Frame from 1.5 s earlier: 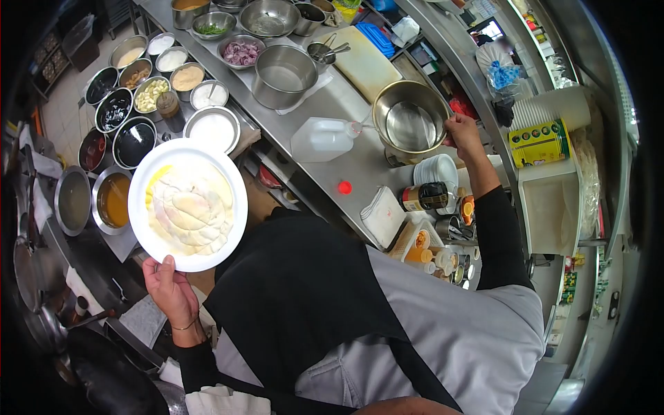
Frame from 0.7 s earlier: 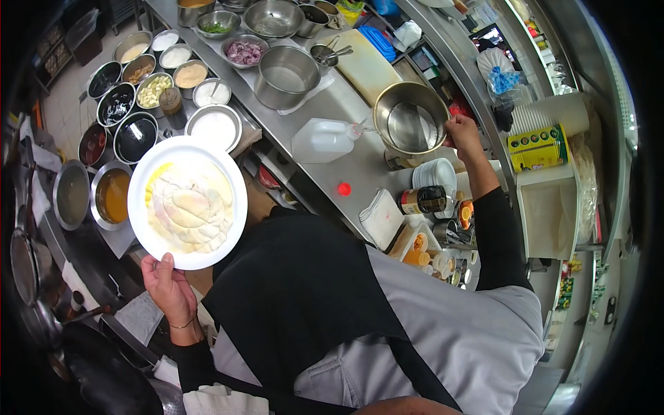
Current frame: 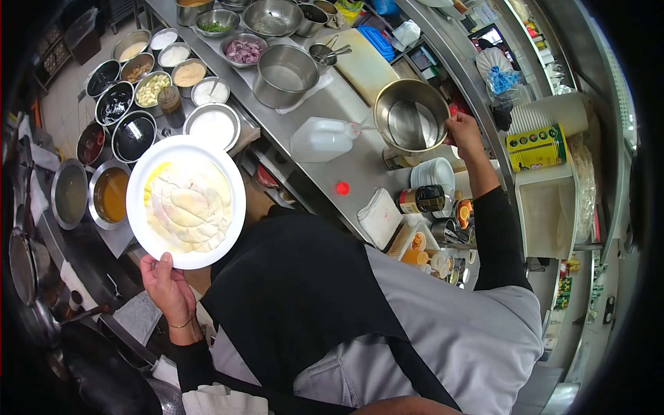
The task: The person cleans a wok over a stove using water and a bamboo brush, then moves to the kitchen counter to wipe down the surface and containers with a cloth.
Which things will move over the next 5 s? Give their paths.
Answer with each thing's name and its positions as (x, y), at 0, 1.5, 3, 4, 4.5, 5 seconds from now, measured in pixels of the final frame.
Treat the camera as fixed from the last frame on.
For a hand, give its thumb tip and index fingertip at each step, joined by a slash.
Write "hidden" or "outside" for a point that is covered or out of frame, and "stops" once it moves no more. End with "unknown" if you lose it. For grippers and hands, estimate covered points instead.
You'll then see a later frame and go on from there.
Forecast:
stainless steel pot: (411, 118) (411, 114) (409, 112) (407, 107) stops
right hand: (445, 120)/(448, 124) (446, 116)/(450, 121) (444, 112)/(449, 118) (441, 109)/(446, 114) stops

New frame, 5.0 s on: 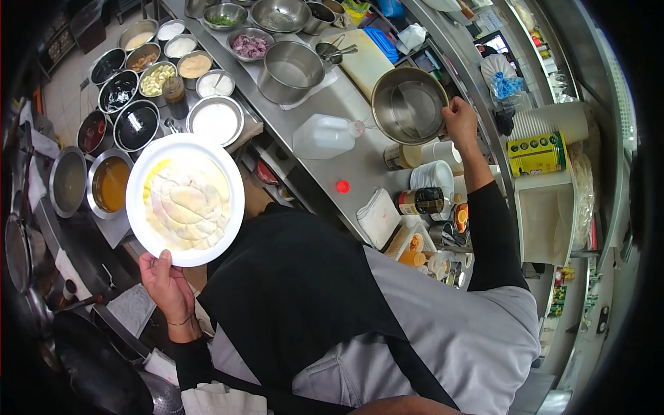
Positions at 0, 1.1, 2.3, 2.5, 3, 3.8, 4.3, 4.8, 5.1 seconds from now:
stainless steel pot: (409, 106) (408, 103) (406, 97) (405, 97) (403, 96) (401, 94) (399, 95) stops
right hand: (444, 108)/(450, 115) (443, 106)/(450, 111) (442, 101)/(450, 105) (441, 101)/(449, 104) (440, 102)/(447, 104) (437, 105)/(443, 104) (435, 108)/(440, 102) (433, 112)/(437, 101) (432, 113)/(435, 103)

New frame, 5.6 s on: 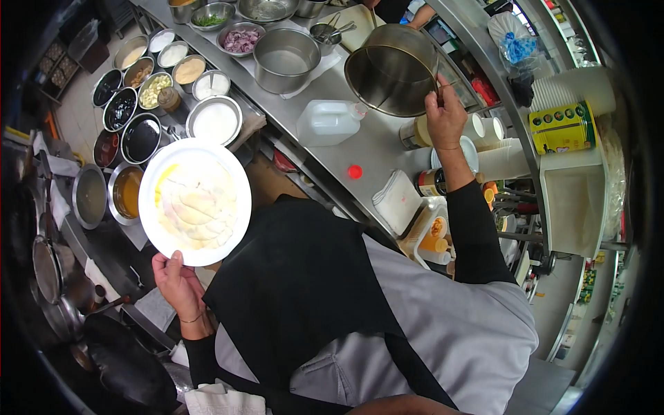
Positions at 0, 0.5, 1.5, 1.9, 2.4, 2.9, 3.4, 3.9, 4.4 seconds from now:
white plate with food: (195, 202) (197, 202) (200, 196) (254, 178) (275, 220) (283, 227) (335, 201) hidden hidden
stainless steel pot: (392, 72) (394, 71) (397, 83) (416, 202) (356, 251) (355, 200) hidden hidden hidden
left hand: (174, 253)/(170, 251) (175, 253)/(172, 250) (173, 244)/(169, 241) (211, 205)/(204, 199) (242, 230)/(237, 227) (265, 240)/(262, 239) (321, 209)/(317, 208) (343, 196)/(338, 191) (335, 209)/(329, 205)
right hand: (431, 93)/(436, 89) (433, 98)/(438, 100) (434, 117)/(437, 122) (439, 231)/(440, 236) (373, 267)/(375, 270) (373, 212)/(372, 211) (365, 228)/(362, 230) (360, 255)/(357, 256) (358, 185)/(359, 166)

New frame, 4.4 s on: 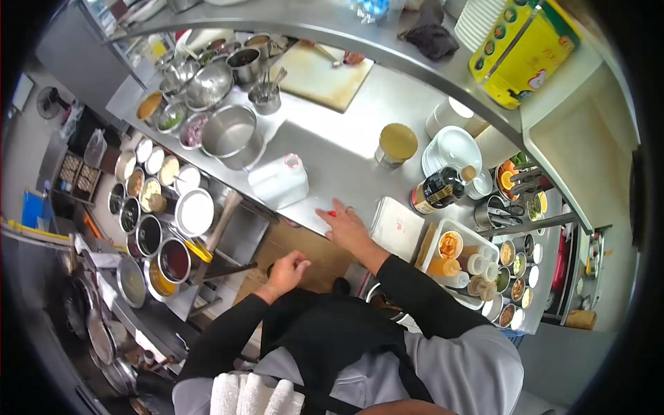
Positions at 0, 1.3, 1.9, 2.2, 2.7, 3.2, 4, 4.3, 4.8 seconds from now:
red screw cap: (332, 214) (291, 161) (287, 161) (286, 164) (287, 163) (284, 162) (287, 160) stops
left hand: (310, 264)/(305, 261) (253, 183)/(255, 171) (254, 181)/(257, 170) (255, 182)/(257, 169) (254, 183)/(256, 171) (255, 184)/(257, 171) (256, 183)/(258, 169) (258, 183)/(260, 168) (261, 181)/(262, 165)
right hand: (331, 233)/(325, 214) (292, 172)/(285, 160) (283, 169)/(295, 157) (278, 174)/(285, 158) (281, 172)/(291, 156) (279, 171)/(290, 158) (280, 169)/(296, 154) (287, 168)/(295, 156) (288, 167)/(292, 156)

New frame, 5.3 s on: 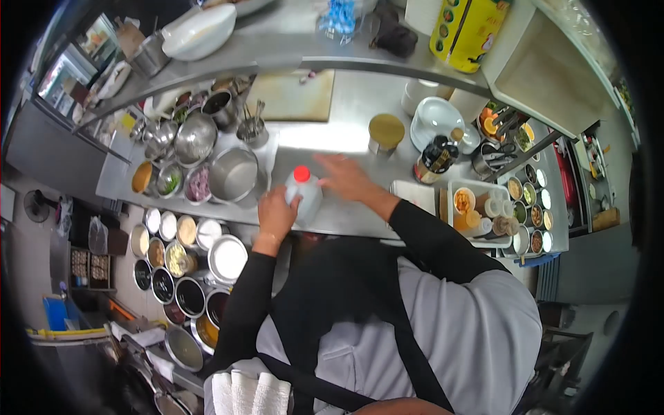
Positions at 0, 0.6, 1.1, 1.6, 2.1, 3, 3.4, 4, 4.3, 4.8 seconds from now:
translucent plastic jug: (303, 195) (261, 260) (290, 337) (289, 353) (279, 372) (289, 387) (293, 376) (291, 383) (293, 382) (290, 373)
red screw cap: (301, 173) (242, 246) (259, 342) (262, 350) (259, 362) (273, 383) (280, 371) (287, 375) (288, 376) (291, 366)
folded white cloth: (413, 196) (350, 181) (290, 194) (326, 218) (376, 249) (267, 229) (317, 236) (299, 237) (265, 239) (362, 271)
left hand: (298, 197)/(285, 191) (255, 263)/(247, 267) (281, 357)/(278, 365) (281, 363)/(279, 370) (273, 380)/(271, 384) (290, 393)/(289, 398) (293, 383)/(292, 388) (298, 388)/(295, 392) (299, 388)/(297, 393) (301, 378)/(297, 382)
right hand: (326, 184)/(326, 161) (348, 197)/(343, 182) (284, 221)/(275, 200) (331, 244)/(314, 218) (391, 236)/(378, 224) (271, 232)/(259, 215) (334, 239)/(314, 229) (306, 236)/(295, 218) (279, 233)/(260, 228) (370, 263)/(364, 255)

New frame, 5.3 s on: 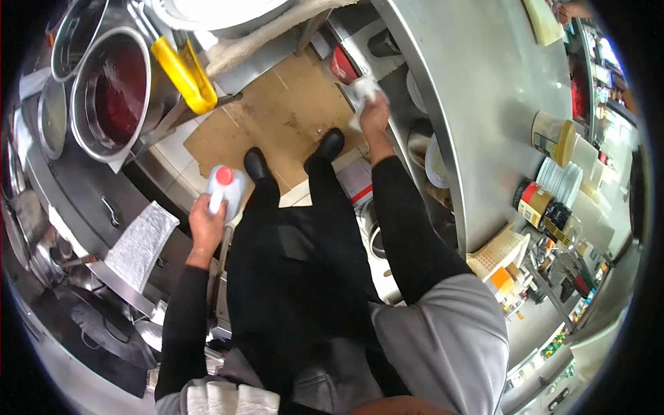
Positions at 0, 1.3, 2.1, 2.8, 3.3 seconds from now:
translucent plastic jug: (226, 192) hidden hidden (312, 80) (312, 80)
red screw cap: (224, 175) hidden hidden (319, 52) (319, 52)
folded white cloth: (362, 98) (392, 197) (449, 23) (453, 237) (539, 295)
left hand: (224, 202)/(215, 201) (295, 124)/(291, 113) (186, 323)/(163, 303) (183, 281)/(169, 255) (219, 287)/(217, 249)
right hand: (366, 105)/(373, 99) (408, 214)/(402, 188) (447, 40)/(439, 10) (455, 251)/(458, 237) (532, 308)/(541, 286)

